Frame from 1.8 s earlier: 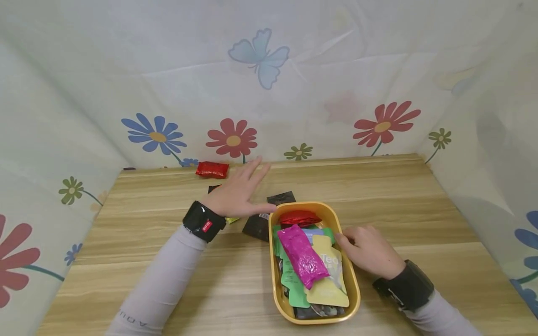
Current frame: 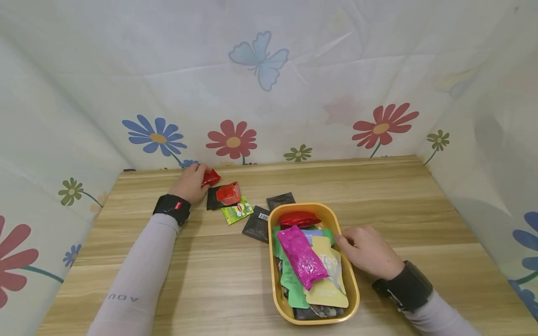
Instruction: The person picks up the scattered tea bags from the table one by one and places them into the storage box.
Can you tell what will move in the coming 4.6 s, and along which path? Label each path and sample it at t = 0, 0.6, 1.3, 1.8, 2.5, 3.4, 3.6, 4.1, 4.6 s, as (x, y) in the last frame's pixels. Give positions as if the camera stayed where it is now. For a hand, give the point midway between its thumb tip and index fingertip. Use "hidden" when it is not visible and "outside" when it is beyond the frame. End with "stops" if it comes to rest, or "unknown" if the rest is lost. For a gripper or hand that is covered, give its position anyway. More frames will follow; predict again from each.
red foil tea packet: (208, 177) (253, 178) (317, 215) (317, 237) stops
red and black tea sachet: (227, 194) (227, 194) (227, 194) (227, 194) (228, 194) (231, 190) (243, 190) (295, 226) (324, 269)
left hand: (215, 178) (260, 180) (325, 216) (293, 193) (238, 189) (240, 189) (252, 190) (304, 225) (338, 268)

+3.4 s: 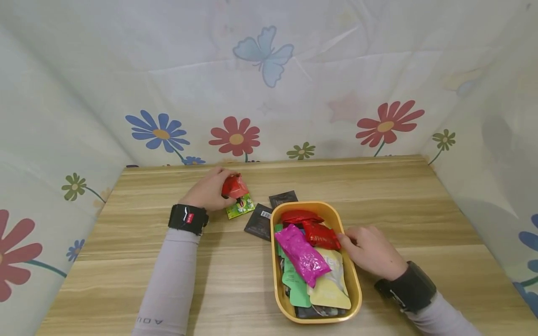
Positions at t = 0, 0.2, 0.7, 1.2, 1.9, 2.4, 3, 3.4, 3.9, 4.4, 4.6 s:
red and black tea sachet: (234, 188) (246, 187) (300, 224) (329, 268) (329, 293) stops
black tea sachet with barcode: (220, 195) (220, 195) (220, 195) (220, 195) (225, 195) (226, 194) (227, 193) (228, 190) (258, 192) (316, 237) (325, 252)
left hand: (243, 186) (255, 187) (308, 223) (342, 266) (267, 185) (237, 190) (233, 190) (232, 191) (264, 193) (320, 236) (331, 250)

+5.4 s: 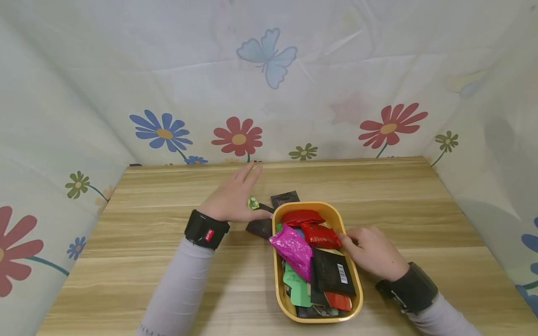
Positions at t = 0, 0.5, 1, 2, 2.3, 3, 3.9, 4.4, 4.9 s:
green Lipton tea bag: (252, 203) (247, 201) (247, 201) (280, 200) (300, 212) (303, 216) stops
black tea sachet with barcode: (261, 226) (261, 226) (261, 226) (261, 226) (261, 226) (261, 226) (267, 222) (257, 214) (248, 200)
left hand: (271, 189) (254, 196) (254, 201) (288, 200) (309, 212) (285, 190) (274, 222) (262, 213) (255, 201)

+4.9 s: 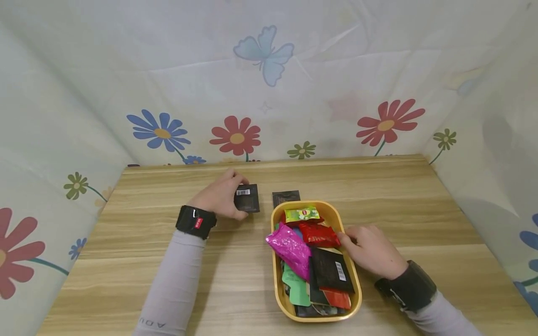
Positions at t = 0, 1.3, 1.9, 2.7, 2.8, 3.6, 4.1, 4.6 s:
black tea sachet with barcode: (246, 199) (328, 271) stops
black tea sachet with barcode: (286, 197) (286, 197) (286, 197) (286, 197) (287, 198) (266, 200) (265, 201) (264, 193)
left hand: (253, 199) (337, 244) (294, 191) (285, 198) (287, 201) (273, 203) (270, 203) (271, 194)

